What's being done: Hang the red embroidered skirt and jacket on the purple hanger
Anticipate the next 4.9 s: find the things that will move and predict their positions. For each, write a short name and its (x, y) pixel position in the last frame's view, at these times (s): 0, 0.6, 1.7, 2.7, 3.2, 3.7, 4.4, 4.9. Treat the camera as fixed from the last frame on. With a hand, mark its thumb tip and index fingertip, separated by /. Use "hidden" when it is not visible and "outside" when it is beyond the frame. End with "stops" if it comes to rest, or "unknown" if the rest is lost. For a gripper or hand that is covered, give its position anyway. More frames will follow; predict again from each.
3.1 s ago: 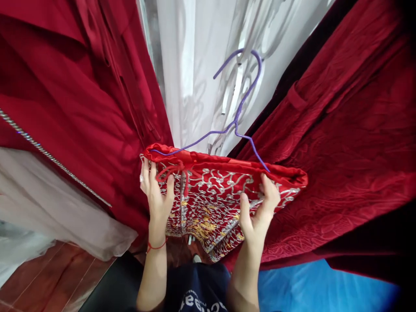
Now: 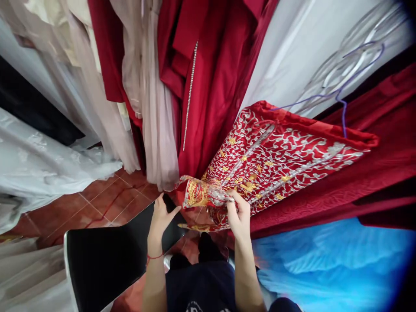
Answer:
red embroidered skirt: (276, 166) (276, 166) (276, 166) (276, 166) (291, 161) (297, 150) (317, 128) (317, 128)
red and gold embroidered jacket: (198, 198) (239, 195) (227, 175) (209, 154) (207, 146) (232, 126) (297, 103) (308, 114)
left hand: (178, 205)/(167, 193) (214, 180)/(209, 191) (217, 159)/(213, 168) (201, 150)/(196, 151) (203, 125)/(197, 129) (241, 89)/(236, 91) (295, 88)/(282, 91) (306, 103)/(295, 104)
right hand: (229, 199)/(224, 204) (285, 175)/(278, 174) (244, 168)/(237, 165) (219, 139)/(218, 142) (263, 112)/(269, 100) (278, 122)/(280, 115) (332, 113)/(325, 124) (317, 113)/(324, 127)

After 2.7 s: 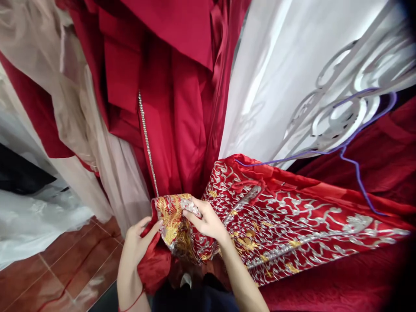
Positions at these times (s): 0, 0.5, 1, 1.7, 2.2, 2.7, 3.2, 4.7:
red embroidered skirt: (289, 221) (293, 224) (299, 223) (328, 233) stops
red and gold embroidered jacket: (172, 234) (168, 221) (199, 192) (280, 160) (298, 173) (288, 167) (305, 170) (274, 176)
left hand: (162, 224)/(159, 221) (161, 191)/(156, 193) (204, 143)/(199, 144) (272, 143)/(257, 144) (292, 161)/(277, 159) (251, 152)/(241, 148) (252, 175)/(254, 175) (258, 182)/(246, 171)
right hand: (183, 211)/(185, 212) (237, 175)/(241, 158) (259, 202)/(259, 189) (334, 177)/(325, 184) (311, 174)/(326, 191) (343, 158)/(335, 159) (348, 145)/(341, 153) (349, 158)/(338, 160)

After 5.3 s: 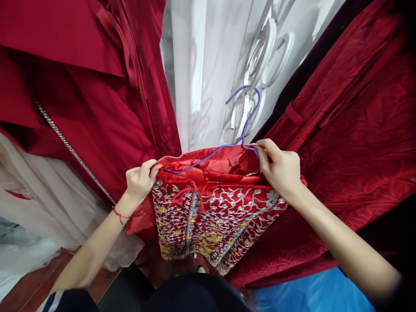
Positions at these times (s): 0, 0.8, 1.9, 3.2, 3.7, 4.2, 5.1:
red and gold embroidered jacket: (205, 163) (185, 181) (190, 204) (189, 197) (189, 194) (187, 197) (196, 200)
right hand: (256, 147)/(254, 148) (254, 144)/(251, 145) (246, 168)/(247, 169) (249, 145)/(246, 147) (264, 164)/(268, 165) (290, 163)/(285, 162) (389, 224)/(392, 242)

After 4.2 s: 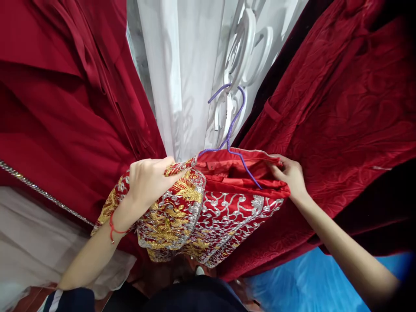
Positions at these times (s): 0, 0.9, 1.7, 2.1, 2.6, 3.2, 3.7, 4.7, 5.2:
red and gold embroidered jacket: (176, 208) (185, 212) (200, 211) (209, 203) (209, 202) (209, 207) (206, 209) (211, 214) (214, 201)
left hand: (186, 165)/(166, 175) (184, 168)/(167, 177) (182, 171)/(169, 177) (186, 168)/(172, 177) (158, 180)/(151, 161) (128, 164)/(126, 180) (143, 180)/(137, 184) (169, 211)/(145, 195) (224, 238)/(212, 228)
right hand: (273, 159)/(268, 158) (360, 210)/(363, 225) (204, 224)/(209, 239) (199, 214)/(201, 226) unknown

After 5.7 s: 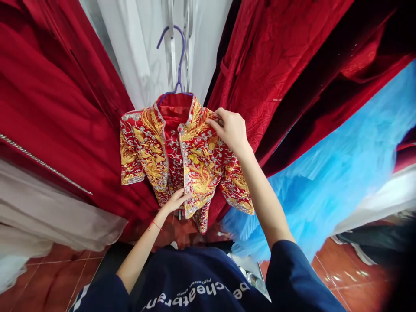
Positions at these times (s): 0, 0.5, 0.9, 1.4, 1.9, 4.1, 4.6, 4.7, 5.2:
red and gold embroidered jacket: (181, 156) (176, 154) (179, 154) (180, 151) (189, 152) (181, 151) stops
left hand: (193, 195)/(195, 195) (179, 189)/(181, 186) (181, 197)/(182, 193) (172, 195)/(172, 193) (161, 195)/(162, 191) (180, 201)/(184, 200) (182, 206)/(181, 201) (180, 209)/(179, 206) (170, 211)/(169, 209)
right hand: (207, 118)/(211, 119) (206, 116)/(210, 115) (201, 113)/(207, 113) (208, 133)/(214, 131) (184, 197)/(185, 201) (183, 205)/(187, 210) (185, 206)/(187, 210) (183, 207)/(185, 211) (171, 207)/(177, 217)

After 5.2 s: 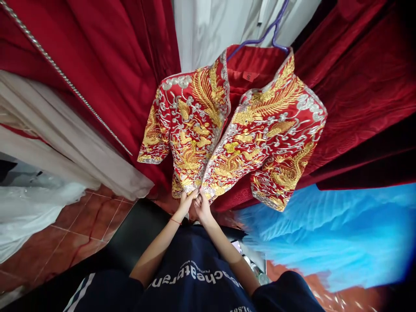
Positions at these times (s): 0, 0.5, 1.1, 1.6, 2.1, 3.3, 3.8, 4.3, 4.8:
red and gold embroidered jacket: (224, 134) (220, 132) (225, 127) (225, 123) (227, 123) (228, 122) (229, 125) (231, 129) (232, 134)
left hand: (198, 190)/(196, 188) (204, 191)/(201, 184) (210, 192)/(208, 187) (208, 191)/(207, 187) (208, 195)/(207, 191) (202, 189)/(201, 185) (203, 189)/(203, 185) (204, 185)/(204, 188) (208, 179)/(209, 182)
right hand: (200, 188)/(203, 198) (208, 192)/(210, 199) (214, 191)/(214, 198) (210, 192)/(208, 194) (210, 194)/(209, 196) (203, 188)/(202, 192) (210, 175)/(206, 179) (219, 153)/(214, 158) (229, 133)/(222, 137)

